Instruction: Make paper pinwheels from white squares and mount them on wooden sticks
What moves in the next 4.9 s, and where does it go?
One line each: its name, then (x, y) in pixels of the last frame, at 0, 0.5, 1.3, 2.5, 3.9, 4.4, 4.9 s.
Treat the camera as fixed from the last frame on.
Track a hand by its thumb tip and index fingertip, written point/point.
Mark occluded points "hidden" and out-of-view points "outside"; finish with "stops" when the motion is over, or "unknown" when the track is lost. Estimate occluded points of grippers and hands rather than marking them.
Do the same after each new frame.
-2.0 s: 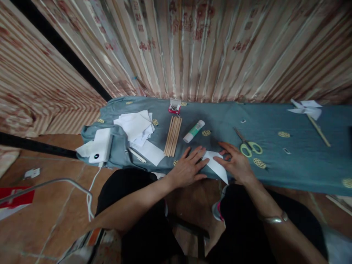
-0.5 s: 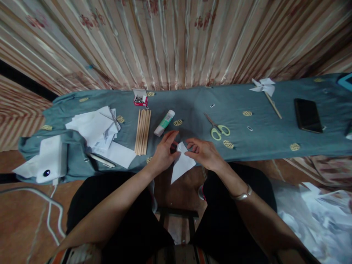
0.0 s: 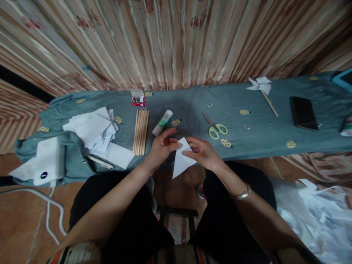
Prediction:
white paper sheet: (183, 157) (186, 149) (192, 153) (182, 148) (191, 144) (178, 130) (175, 127)
green-handled scissors: (215, 128) (214, 127) (214, 126) (214, 126) (213, 126) (206, 142) (199, 154)
left hand: (182, 146)/(179, 132) (186, 146)/(184, 147) (193, 149)/(191, 151) (180, 159)/(184, 156) (190, 144)/(188, 141) (177, 133)/(176, 125) (176, 132)/(175, 122)
right hand: (182, 153)/(180, 142) (217, 128)/(216, 123) (193, 141)/(190, 140) (192, 157)/(189, 158) (213, 130)/(214, 126) (208, 146)/(203, 140) (199, 158)/(188, 153)

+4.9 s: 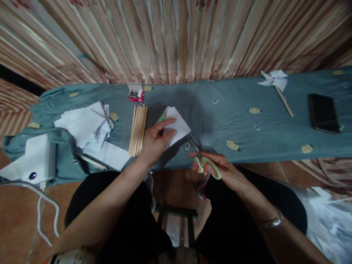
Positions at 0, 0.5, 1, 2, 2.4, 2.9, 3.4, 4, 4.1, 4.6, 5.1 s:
white paper sheet: (176, 127) (183, 135) (183, 135) (182, 136) (186, 140) (186, 144) (188, 146) (190, 148) stops
left hand: (177, 132)/(176, 120) (184, 140)/(184, 128) (185, 141)/(184, 129) (185, 142)/(181, 120) (190, 147)/(184, 121) (193, 151)/(187, 126) (195, 153)/(190, 127) (198, 156)/(195, 130) (198, 156)/(195, 131) (200, 157)/(199, 133) (202, 156)/(201, 134)
right hand: (202, 164)/(189, 157) (199, 165)/(189, 158) (200, 166)/(190, 158) (197, 166)/(191, 160) (198, 165)/(192, 159) (197, 164)/(195, 164) (200, 164)/(195, 162) (200, 163)/(198, 164) (200, 163)/(198, 165) (201, 161)/(198, 164) (199, 156)/(202, 164)

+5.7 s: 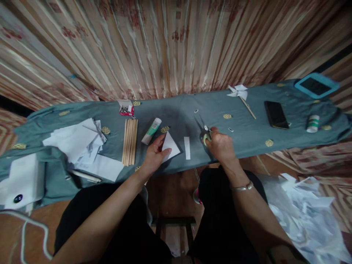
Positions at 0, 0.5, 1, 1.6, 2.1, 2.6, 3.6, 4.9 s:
white paper sheet: (171, 147) (169, 145) (168, 141) (171, 144) (174, 144) (172, 138) (176, 152) (178, 153)
green-handled scissors: (205, 132) (203, 132) (211, 128) (219, 126) (223, 128) stops
narrow white paper strip: (187, 148) (187, 148) (187, 148) (187, 148) (187, 145) (187, 143) (216, 134) (216, 134)
left hand: (172, 149)/(168, 134) (172, 156)/(169, 134) (164, 148)/(165, 136) (162, 148)/(171, 138) (172, 150)/(173, 136) (171, 146)/(167, 130) (168, 159)/(172, 143) (172, 156)/(173, 148)
right hand: (206, 139)/(211, 131) (202, 139)/(207, 134) (211, 135)/(215, 127) (218, 133)/(219, 128) (183, 146)/(184, 134) (189, 147)/(187, 136) (184, 157)/(180, 156) (184, 154)/(185, 157)

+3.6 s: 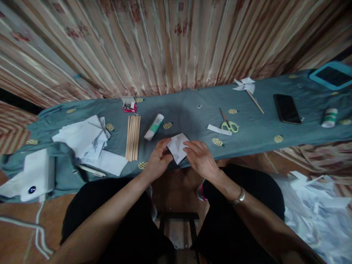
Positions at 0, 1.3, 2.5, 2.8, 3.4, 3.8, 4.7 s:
left hand: (171, 155)/(174, 139) (174, 152)/(175, 144) (174, 150)/(173, 143) (180, 158)/(184, 150) (179, 160)/(182, 153) (179, 165)/(182, 154) (180, 170)/(183, 154)
right hand: (186, 152)/(182, 152) (186, 149)/(187, 153) (185, 147)/(189, 152) (186, 147)/(189, 151) (186, 147)/(189, 151) (184, 152)/(185, 146) (195, 153)/(190, 147)

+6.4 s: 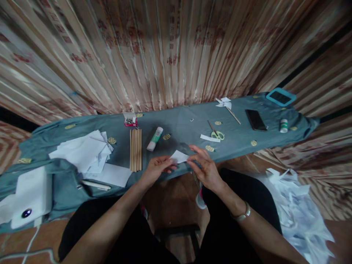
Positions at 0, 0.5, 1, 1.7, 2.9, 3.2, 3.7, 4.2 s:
white paper sheet: (179, 157) (173, 161) (173, 160) (166, 147) (157, 141) stops
green-handled scissors: (216, 133) (216, 133) (212, 130) (206, 130) (175, 163) stops
left hand: (176, 160)/(177, 160) (170, 161)/(169, 158) (171, 159)/(170, 156) (164, 147)/(162, 145) (154, 142)/(153, 139) stops
right hand: (190, 162)/(187, 163) (219, 135)/(217, 131) (216, 135)/(216, 132) (203, 134)/(202, 130) (174, 169)/(168, 166) stops

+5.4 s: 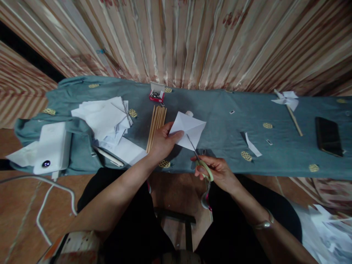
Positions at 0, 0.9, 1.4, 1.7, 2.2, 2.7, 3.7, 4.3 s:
white paper sheet: (188, 131) (185, 127) (202, 161) (205, 143) (199, 137) (184, 126) (188, 127) (187, 127)
green-handled scissors: (199, 160) (228, 159) (221, 149) (230, 139) (223, 140) (210, 155) (200, 165) (200, 165)
left hand: (184, 133)/(182, 127) (184, 131)/(181, 123) (200, 159)/(198, 139) (203, 147)/(201, 135) (198, 145)/(195, 141) (188, 132)/(182, 125) stops
right hand: (196, 167)/(189, 162) (228, 169)/(217, 160) (210, 161)/(213, 145) (213, 144)/(219, 136) (209, 142)/(213, 137) (203, 160)/(199, 154) (194, 173)/(191, 169) (194, 174)/(190, 168)

